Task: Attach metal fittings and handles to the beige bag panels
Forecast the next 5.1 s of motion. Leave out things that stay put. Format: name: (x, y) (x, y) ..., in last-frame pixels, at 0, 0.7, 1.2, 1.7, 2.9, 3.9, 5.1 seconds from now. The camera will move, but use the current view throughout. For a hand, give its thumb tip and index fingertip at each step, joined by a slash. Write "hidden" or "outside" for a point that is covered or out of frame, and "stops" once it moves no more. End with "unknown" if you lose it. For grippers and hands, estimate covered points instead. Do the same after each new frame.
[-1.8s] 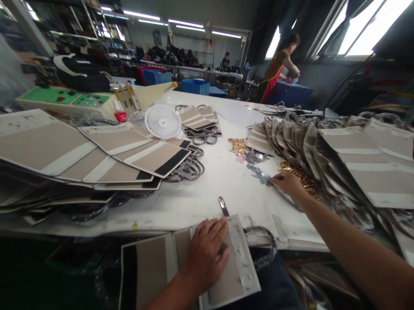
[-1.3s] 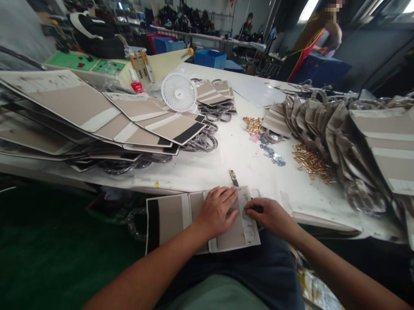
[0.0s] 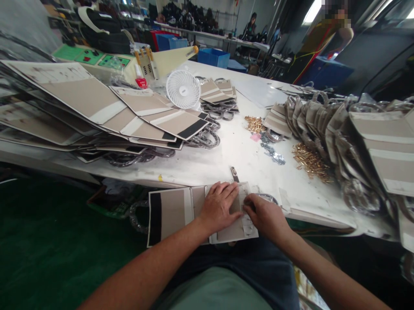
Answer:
beige and burgundy bag panel with handles: (202, 214) (202, 215) (199, 214) (198, 204) (200, 215) (202, 215) (204, 212)
small silver backing plate: hidden hidden hidden (271, 156) (239, 187) (241, 190) (242, 188)
left hand: (244, 214)/(240, 188) (243, 213)/(241, 189) (240, 209)/(240, 186) (234, 204)/(239, 184) (240, 213)/(239, 186) (239, 193)/(240, 191) (240, 190)/(241, 190)
right hand: (247, 206)/(246, 206) (247, 208)/(244, 208) (264, 180)/(262, 178) (275, 158)/(273, 158) (242, 188)/(240, 191) (246, 193)/(244, 190) (261, 157)/(263, 172)

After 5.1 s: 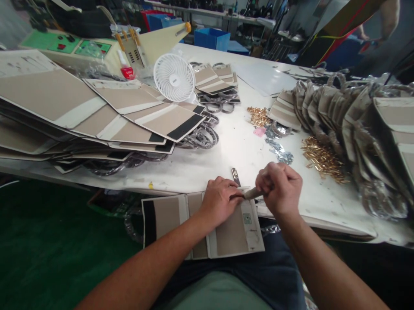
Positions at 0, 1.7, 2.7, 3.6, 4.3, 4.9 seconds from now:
beige and burgundy bag panel with handles: (202, 225) (210, 229) (209, 229) (208, 223) (205, 225) (204, 227)
metal pressing hand tool: (256, 192) (266, 183) (270, 197) (269, 208) (255, 214) (278, 226)
left hand: (242, 198)/(244, 198) (241, 193)/(236, 194) (246, 262)/(256, 228) (246, 258)/(254, 220) (243, 258)/(252, 221) (244, 260)/(252, 222)
right hand: (269, 166)/(272, 185) (267, 165)/(270, 187) (269, 173)/(274, 191) (281, 184)/(280, 202) (239, 206)/(251, 225) (273, 206)/(276, 230)

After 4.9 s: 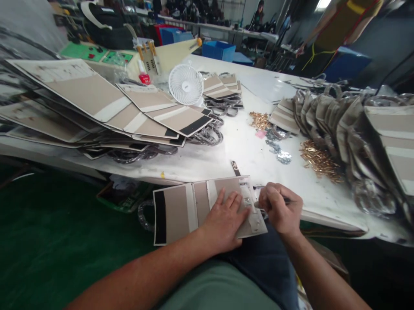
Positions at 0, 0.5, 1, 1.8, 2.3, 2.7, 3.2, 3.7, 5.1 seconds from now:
beige and burgundy bag panel with handles: (208, 211) (226, 221) (259, 235) (235, 260) (244, 252) (241, 262) (254, 269) (256, 265) (236, 264)
left hand: (242, 240)/(251, 207) (223, 217)/(231, 190) (194, 202)/(208, 168) (248, 228)/(246, 218) (258, 218)/(250, 218) (271, 240)/(264, 235) (277, 257)/(273, 256) (281, 254)/(278, 256) unknown
right hand: (268, 186)/(270, 206) (301, 218)/(290, 208) (406, 183)/(323, 155) (274, 214)/(267, 214) (282, 221)/(277, 203) (264, 222)/(270, 229) (280, 239)/(287, 259) (277, 236)/(280, 260) (269, 232)/(270, 251)

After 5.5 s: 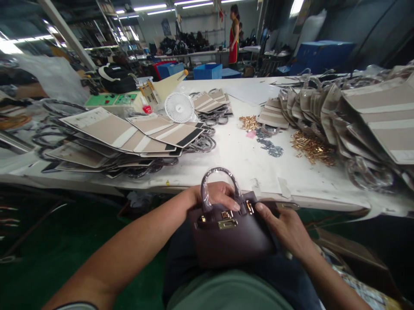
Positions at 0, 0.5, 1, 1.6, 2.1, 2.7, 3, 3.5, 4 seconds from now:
beige and burgundy bag panel with handles: (233, 232) (236, 211) (238, 210) (250, 197) (258, 201) (295, 216) (281, 226) (269, 203) (272, 199)
left hand: (244, 210)/(245, 209) (226, 200)/(218, 180) (220, 182)/(223, 185) (250, 223)/(248, 169) (236, 202)/(242, 165) (217, 196)/(235, 149) (234, 211)/(241, 201) (233, 197)/(234, 197) (234, 193)/(233, 194)
right hand: (256, 205)/(257, 216) (262, 190)/(263, 210) (263, 188)/(261, 204) (248, 199)/(257, 171) (252, 182)/(261, 174) unknown

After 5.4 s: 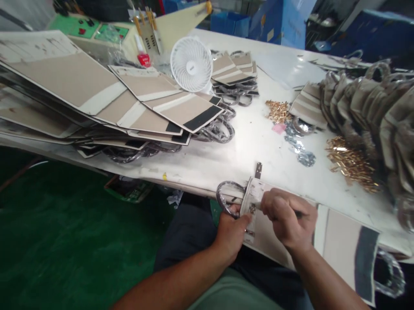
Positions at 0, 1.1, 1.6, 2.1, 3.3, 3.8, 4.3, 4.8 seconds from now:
beige and burgundy bag panel with handles: (307, 237) (303, 200) (305, 209) (307, 219) (309, 234) (299, 215) (301, 224) (306, 250)
small silver backing plate: hidden hidden hidden hidden (302, 158) (289, 143) (284, 149) (255, 182)
right hand: (283, 197)/(288, 223) (258, 183)/(253, 182) unknown

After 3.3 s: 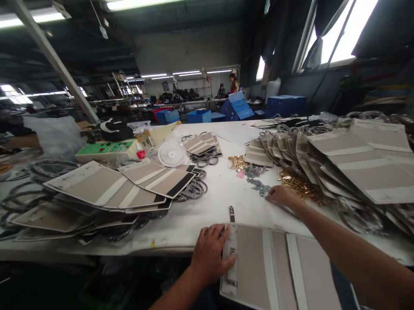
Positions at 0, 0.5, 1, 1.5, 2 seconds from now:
beige and burgundy bag panel with handles: (281, 269) (271, 252) (271, 260) (278, 286) (278, 276)
small silver backing plate: (266, 197) (252, 188) (243, 196) (231, 229) (229, 227)
left hand: (235, 255)/(232, 228) (233, 256)/(230, 228) (235, 256)/(230, 228) (236, 259)/(230, 229) (228, 240)/(226, 221)
right hand: (268, 198)/(270, 196) (256, 189)/(255, 188) (244, 197)/(244, 200) (234, 231)/(231, 232) (236, 231)/(237, 232)

